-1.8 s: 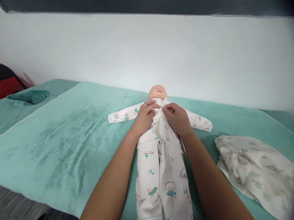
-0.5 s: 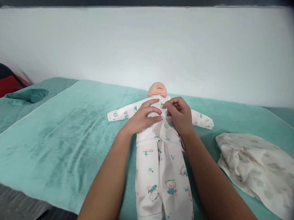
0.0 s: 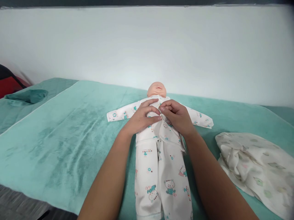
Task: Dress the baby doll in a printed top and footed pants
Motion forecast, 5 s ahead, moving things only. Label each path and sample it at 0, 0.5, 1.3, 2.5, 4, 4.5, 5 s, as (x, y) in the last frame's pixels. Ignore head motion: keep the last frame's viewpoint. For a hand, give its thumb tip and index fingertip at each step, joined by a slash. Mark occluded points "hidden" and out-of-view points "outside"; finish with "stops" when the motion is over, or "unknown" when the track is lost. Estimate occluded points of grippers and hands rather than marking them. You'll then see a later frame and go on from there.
baby doll: (158, 107) (158, 107) (158, 107) (158, 107) (159, 116) (168, 114) (178, 112)
white baby top with teal cartoon print: (161, 123) (160, 124) (165, 124) (186, 125) (132, 128) (136, 124) (144, 126)
left hand: (162, 118)/(161, 118) (163, 119)/(160, 118) (152, 110)/(145, 111) (117, 112)/(118, 104) (129, 109)/(133, 108) (122, 106)/(128, 106) (121, 111)/(125, 112)
right hand: (161, 108)/(161, 110) (161, 110)/(161, 112) (168, 104)/(168, 106) unknown

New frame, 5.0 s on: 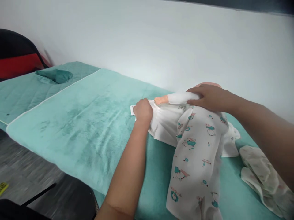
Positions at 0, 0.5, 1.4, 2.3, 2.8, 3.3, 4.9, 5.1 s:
baby doll: (205, 116) (193, 117) (186, 111) (174, 113) (169, 114) (171, 112) stops
white baby top with teal cartoon print: (168, 122) (160, 122) (157, 120) (154, 119) (205, 130) (215, 143) stops
white baby pants with teal cartoon print: (198, 160) (198, 160) (198, 160) (198, 160) (198, 160) (198, 160) (193, 160) (191, 160)
left hand: (145, 104)/(148, 106) (143, 87)/(146, 87) (151, 97)/(148, 103) unknown
right hand: (188, 100)/(186, 94) (172, 104)/(171, 99) (215, 118)/(210, 111) (213, 115)/(212, 111) (219, 118)/(222, 113) (214, 110)/(210, 105) unknown

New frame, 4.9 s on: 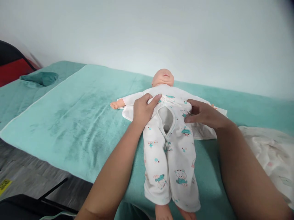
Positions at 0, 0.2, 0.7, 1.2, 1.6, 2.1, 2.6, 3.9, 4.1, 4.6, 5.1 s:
white baby pants with teal cartoon print: (169, 149) (170, 149) (170, 149) (170, 149) (170, 149) (170, 151) (173, 174) (180, 206) (180, 212) (176, 204) outside
left hand: (160, 94)/(152, 106) (160, 94)/(152, 106) (158, 92)/(148, 106) (156, 92)/(147, 106) (156, 92)/(147, 106) (159, 110)/(154, 107) (152, 132)/(150, 130) outside/(165, 182) (169, 203)/(164, 173) (168, 200)/(158, 162) (171, 218)/(159, 174)

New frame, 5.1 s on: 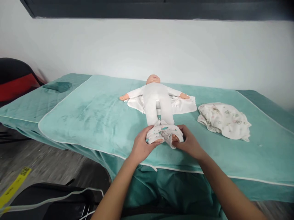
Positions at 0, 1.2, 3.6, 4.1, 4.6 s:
white baby pants with teal cartoon print: (164, 134) (160, 155) hidden (51, 208) (51, 208)
left hand: (162, 141)/(154, 126) (143, 173)/(161, 146) unknown

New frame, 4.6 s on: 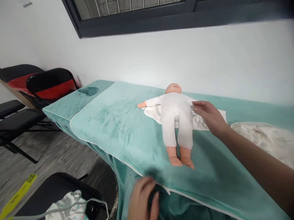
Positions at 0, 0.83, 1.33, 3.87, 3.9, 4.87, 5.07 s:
baby doll: (176, 110) (142, 95) stops
white baby top with teal cartoon print: (198, 120) (198, 120) (179, 116) hidden hidden hidden hidden
cream leaf-print baby top: (257, 137) (257, 137) (257, 137) (257, 137) (257, 137) (225, 150) (195, 156)
cream leaf-print footed pants: (275, 139) (275, 139) (275, 139) (275, 139) (275, 139) (218, 136) (201, 155)
left hand: (154, 193)/(157, 181) (138, 101)/(139, 101) (122, 134)/(122, 130) (148, 219)/(150, 215) (148, 219)/(150, 215) (198, 182)/(186, 154) (183, 154)/(178, 145)
right hand: (194, 108)/(193, 103) (147, 82)/(148, 82) (190, 109)/(193, 112) (261, 157)/(261, 147) (262, 156)/(263, 146) (266, 141)/(241, 133) (226, 146)/(209, 141)

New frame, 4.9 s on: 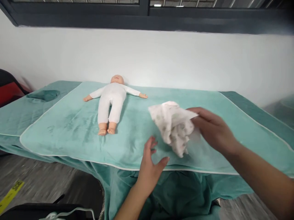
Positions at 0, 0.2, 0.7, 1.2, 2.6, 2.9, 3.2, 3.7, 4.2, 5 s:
cream leaf-print baby top: (174, 128) (157, 138) (151, 145) (147, 144) (153, 141) (144, 132) (134, 135) (145, 138) (153, 143) (136, 152)
cream leaf-print footed pants: (177, 121) (168, 139) (169, 136) (167, 137) (187, 133) (180, 136) (177, 138) hidden hidden (237, 137)
left hand: (164, 159)/(154, 140) (150, 141)/(147, 134) (150, 146)/(146, 139) (141, 141)/(137, 135) (156, 141)/(151, 135) (128, 131)/(128, 133) (105, 131)/(107, 132) (107, 133)/(108, 134) (113, 123)/(119, 124) (95, 143)/(100, 147)
right hand: (192, 117)/(183, 115) (174, 125)/(165, 125) (168, 140)/(161, 128) (169, 141)/(166, 132) (163, 147)/(158, 130) (170, 139)/(169, 128) (181, 129)/(179, 128) unknown

